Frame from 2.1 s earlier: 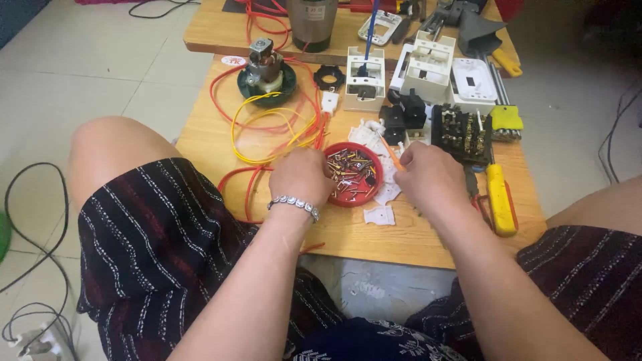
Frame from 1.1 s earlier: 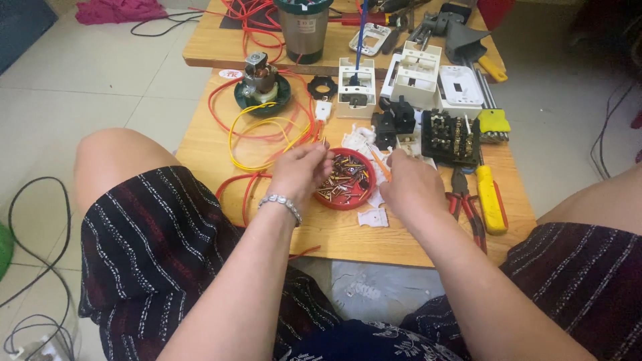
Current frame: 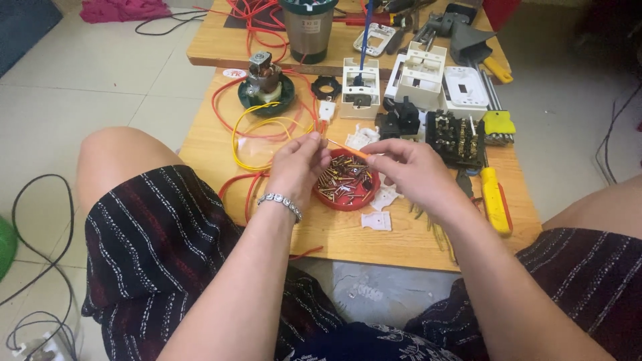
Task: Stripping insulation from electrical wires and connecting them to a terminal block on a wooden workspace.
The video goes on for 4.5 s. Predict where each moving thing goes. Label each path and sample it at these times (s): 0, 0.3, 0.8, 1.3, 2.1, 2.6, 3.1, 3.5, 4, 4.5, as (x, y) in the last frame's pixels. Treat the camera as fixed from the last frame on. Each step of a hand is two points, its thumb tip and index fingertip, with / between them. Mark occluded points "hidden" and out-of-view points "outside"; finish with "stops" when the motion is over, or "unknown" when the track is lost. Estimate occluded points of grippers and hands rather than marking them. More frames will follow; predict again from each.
left hand: (316, 132)/(317, 135) (325, 137)/(326, 140) (328, 140)/(328, 143) (333, 140)/(335, 143) (331, 142)/(331, 144) (332, 140)/(330, 144) (331, 142)/(329, 144) (331, 143)/(331, 146) stops
right hand: (372, 162)/(368, 153) (372, 161)/(367, 153) (377, 160)/(372, 153) (383, 160)/(375, 156) (377, 167)/(371, 153) (374, 174)/(369, 156) (375, 174)/(368, 157) (373, 179)/(368, 163) (372, 178)/(367, 160) (373, 175)/(366, 166)

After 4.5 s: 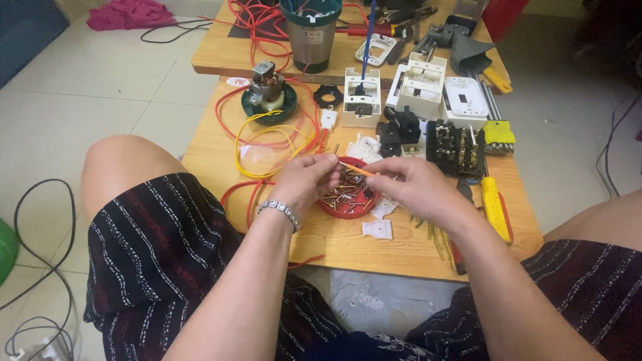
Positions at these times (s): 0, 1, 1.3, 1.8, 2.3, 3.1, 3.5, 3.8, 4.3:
small orange screwdriver: (365, 172) (364, 173) (367, 171) (367, 172) (368, 173) (389, 166) (392, 161) stops
brass plug pin: (336, 150) (335, 150) (335, 150) (336, 150) (336, 152) (361, 178) (362, 171) (364, 165) (361, 163)
left hand: (335, 155)/(334, 159) (334, 156)/(332, 158) (333, 155)/(333, 158) (334, 156)/(334, 159) (334, 157)/(334, 160) (356, 183)/(355, 184) (359, 177)/(352, 168) (363, 173)/(354, 165) (365, 170)/(355, 162)
right hand: (374, 185)/(367, 176) (373, 187)/(367, 174) (377, 188)/(372, 170) (377, 189)/(370, 172) (378, 190)/(369, 172) (366, 178)/(368, 176) (369, 172)/(370, 169) (374, 166)/(372, 163) (370, 165)/(369, 163)

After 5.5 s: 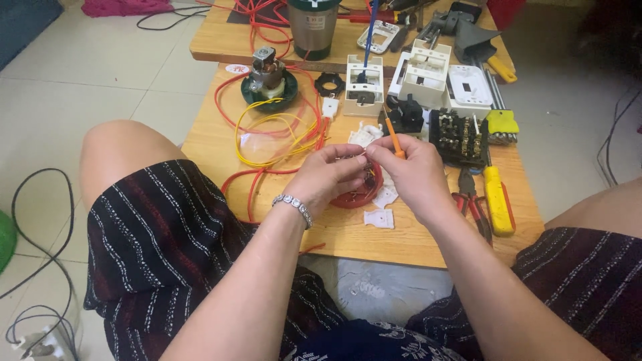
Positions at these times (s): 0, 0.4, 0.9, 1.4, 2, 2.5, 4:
small orange screwdriver: (396, 144) (396, 145) (397, 145) (396, 145) (393, 146) (404, 138) (411, 147)
brass plug pin: (364, 151) (364, 152) (364, 152) (364, 152) (364, 153) (375, 146) (379, 144)
left hand: (367, 158)/(358, 150) (367, 157)/(359, 149) (367, 158)/(359, 150) (367, 158)/(360, 149) (366, 159)/(359, 151) (313, 151)/(306, 152) (360, 157)/(362, 151)
right hand: (374, 154)/(373, 153) (374, 153)/(373, 152) (374, 153)/(373, 152) (373, 152)/(372, 151) (372, 153)/(367, 149) (385, 143)/(382, 139) (392, 140)/(387, 141)

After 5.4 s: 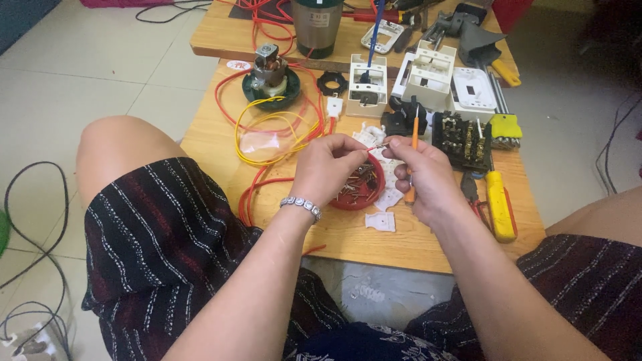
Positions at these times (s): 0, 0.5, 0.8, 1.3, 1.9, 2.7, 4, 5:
right hand: (393, 142)/(389, 141) (393, 141)/(389, 141) (394, 141)/(390, 141) (394, 141)/(391, 143) (392, 143)/(389, 143) (389, 147)/(385, 144) (386, 150)/(382, 145) (385, 152)/(378, 146)

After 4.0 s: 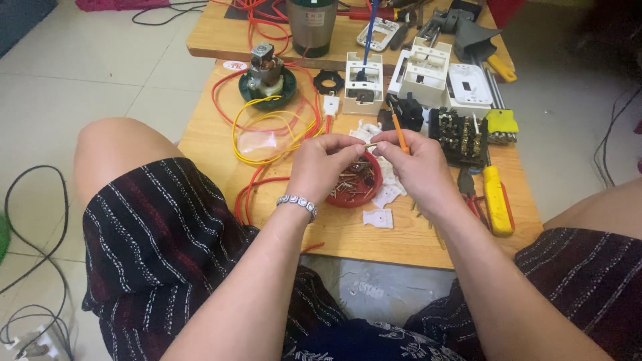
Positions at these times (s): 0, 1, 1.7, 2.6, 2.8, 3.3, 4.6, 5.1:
small orange screwdriver: (402, 140) (398, 141) (396, 143) (359, 159) (360, 157) (359, 157) (359, 152) (358, 151)
brass plug pin: (371, 145) (370, 146) (368, 149) (329, 116) stops
left hand: (360, 153)/(362, 148) (364, 154)/(361, 149) (362, 156)/(361, 152) (325, 125)/(318, 127) (326, 125)/(320, 129) stops
right hand: (383, 147)/(379, 141) (382, 148)/(374, 143) (378, 149)/(371, 144) (359, 174)/(358, 151) (359, 172)/(357, 148) (356, 173)/(356, 151) (366, 158)/(360, 159) (365, 159)/(365, 158)

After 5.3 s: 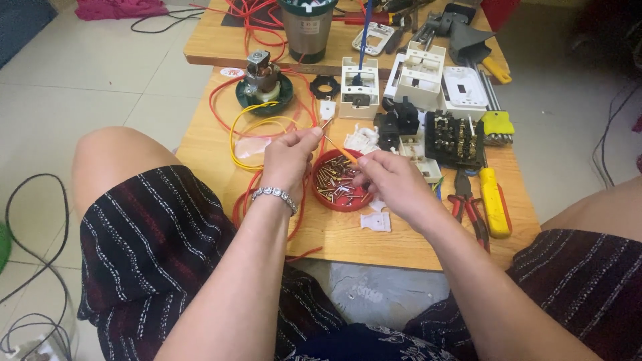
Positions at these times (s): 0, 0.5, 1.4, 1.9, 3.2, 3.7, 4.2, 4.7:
right hand: (362, 161)/(355, 170) (357, 168)/(356, 171) (352, 176)/(359, 164) (363, 158)/(355, 174) (359, 164)/(357, 157) (364, 156)/(356, 161) (350, 162)/(350, 155) (359, 164)/(349, 158)

